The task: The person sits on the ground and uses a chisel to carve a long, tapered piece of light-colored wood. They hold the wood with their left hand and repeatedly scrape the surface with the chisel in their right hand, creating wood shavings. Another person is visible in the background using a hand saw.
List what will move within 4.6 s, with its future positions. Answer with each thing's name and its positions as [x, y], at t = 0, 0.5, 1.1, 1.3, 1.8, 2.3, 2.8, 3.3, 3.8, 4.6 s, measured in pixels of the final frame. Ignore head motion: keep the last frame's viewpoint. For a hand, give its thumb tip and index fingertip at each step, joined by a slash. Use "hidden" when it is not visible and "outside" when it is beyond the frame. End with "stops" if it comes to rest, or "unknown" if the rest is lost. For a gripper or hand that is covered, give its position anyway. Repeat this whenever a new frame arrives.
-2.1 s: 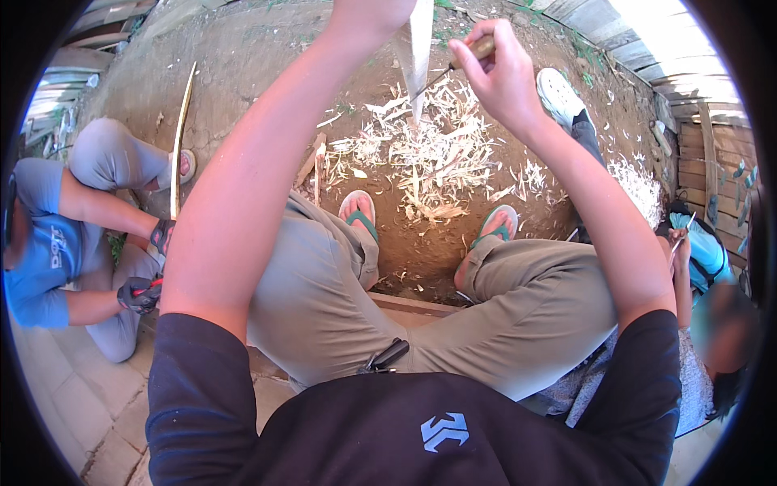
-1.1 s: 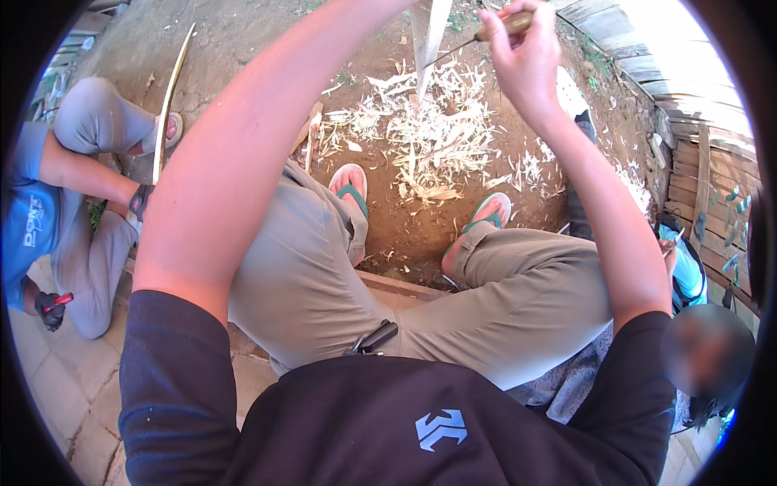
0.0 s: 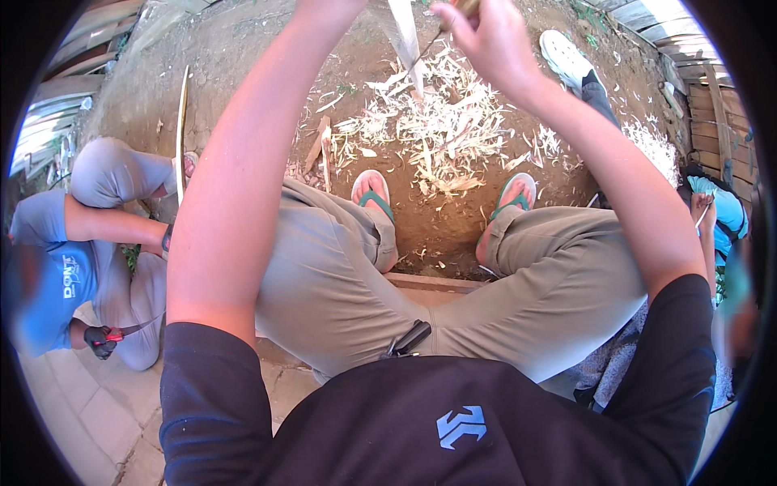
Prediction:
long tapered light wood plank: [403, 27] [408, 29] [416, 41] [416, 41] [411, 44] [416, 37] [410, 7] [413, 5] [401, 9] [411, 8]
wooden-handled carving chisel: [444, 26] [442, 34] [444, 35] [441, 35] [445, 37] [448, 42] [457, 29] [455, 37] [444, 37] [449, 40]
right hand: [447, 9]/outside [447, 9]/outside [445, 0]/outside [445, 1]/outside [451, 4]/[472, 2] [450, 11]/[467, 13] [455, 1]/[472, 6] [455, 11]/[473, 17] [441, 7]/[463, 15] [444, 7]/[464, 16]

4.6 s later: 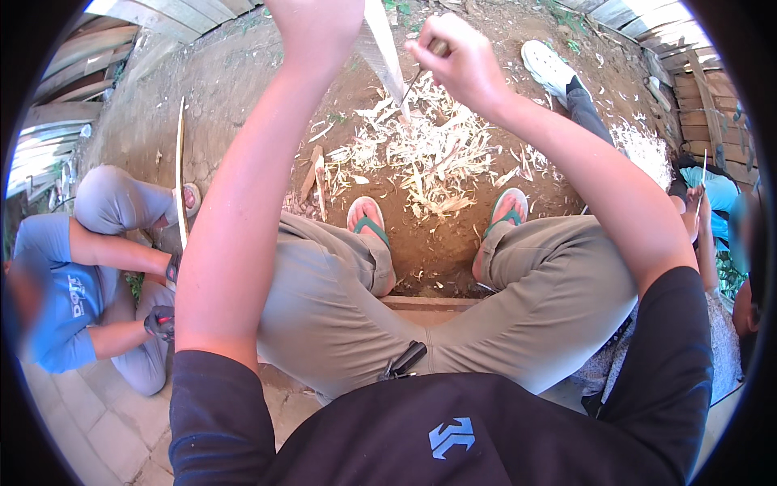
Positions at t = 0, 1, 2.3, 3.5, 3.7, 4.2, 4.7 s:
wooden-handled carving chisel: [422, 67] [425, 65] [416, 74] [425, 43] [422, 59] [420, 67] [445, 40]
right hand: [416, 35]/[435, 41] [418, 33]/[435, 36] [415, 32]/[430, 38] [418, 11]/[435, 16] [415, 26]/[431, 30] [409, 33]/[425, 36] [436, 17]/[453, 6]

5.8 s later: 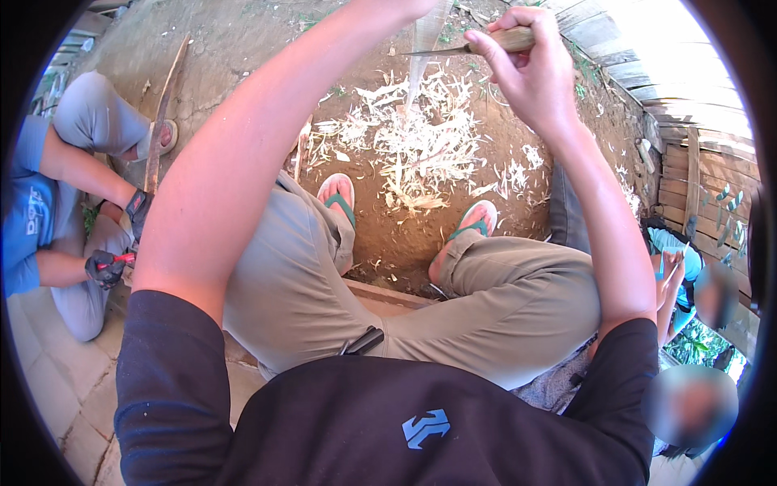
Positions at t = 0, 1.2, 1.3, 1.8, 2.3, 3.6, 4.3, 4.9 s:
wooden-handled carving chisel: [471, 47] [475, 49] [487, 42] [488, 37] [490, 40] [504, 35] stops
right hand: [465, 44]/[490, 27] [485, 35]/[509, 16] [488, 33]/[513, 14] [499, 26]/[532, 11] [503, 27]/[530, 18] [513, 23]/[542, 14] [507, 19]/[534, 10] [504, 27]/[528, 17]

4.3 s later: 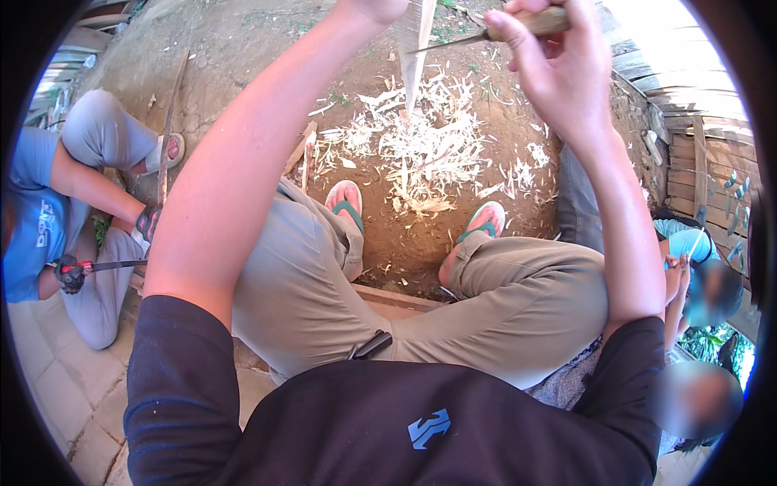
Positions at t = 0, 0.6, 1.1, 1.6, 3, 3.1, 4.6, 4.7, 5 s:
long tapered light wood plank: [415, 30] [427, 29] [422, 28] [419, 21] [443, 4] [437, 6] outside outside [436, 2]
right hand: [498, 18]/[524, 7] [495, 26]/[518, 14] [492, 27]/[518, 20] [499, 20]/[523, 9] [496, 24]/[515, 12] [504, 25]/[528, 4] [489, 16]/[512, 2] [485, 24]/[508, 9] [491, 26]/[516, 14]

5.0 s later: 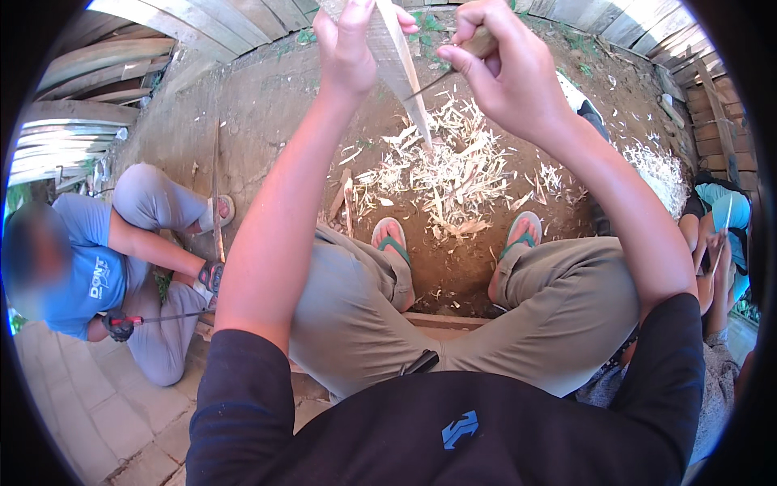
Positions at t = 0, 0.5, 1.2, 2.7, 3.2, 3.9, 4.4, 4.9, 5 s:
long tapered light wood plank: [393, 51] outside outside [394, 52] [407, 40] [392, 47] [399, 43] [401, 47] [405, 44]
wooden-handled carving chisel: [453, 68] [487, 72] [467, 62] [448, 53] [456, 55] [453, 40] [461, 37] [466, 34] [454, 47]
left hand: outside/[396, 11] outside outside outside outside outside outside outside outside
right hand: [445, 55]/[458, 36] [471, 64]/[476, 47] [488, 50]/[501, 15] [451, 30]/outside [463, 34]/outside [461, 18]/outside [466, 9]/outside [459, 11]/outside [458, 14]/outside

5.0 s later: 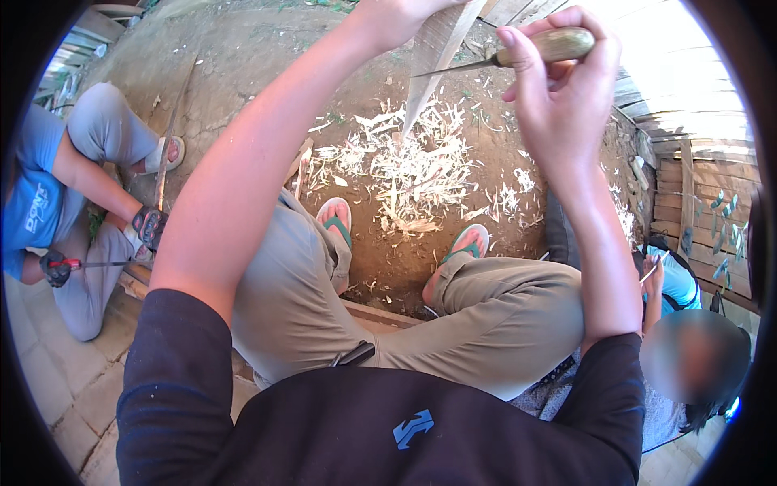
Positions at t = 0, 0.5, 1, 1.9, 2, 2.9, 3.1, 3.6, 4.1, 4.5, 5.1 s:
long tapered light wood plank: [439, 36] [438, 44] [433, 39] [439, 40] [441, 37] [438, 41] [430, 36] [427, 29] [429, 24] [440, 31] [452, 44]
wooden-handled carving chisel: [498, 60] [485, 70] [497, 62] [514, 65] [505, 65] [503, 68] [508, 64] [512, 59] [525, 59] [519, 61] [518, 71]
left hand: outside outside outside outside outside outside outside outside outside outside/[406, 3] outside
right hand: [518, 33]/[562, 11] [496, 48]/[534, 23] [505, 43]/[557, 24] [512, 32]/[561, 10] [511, 33]/[560, 9] [503, 48]/[556, 21] [509, 32]/[565, 12] [518, 25]/[566, 4] [536, 21]/outside [529, 20]/outside [499, 38]/[554, 4]

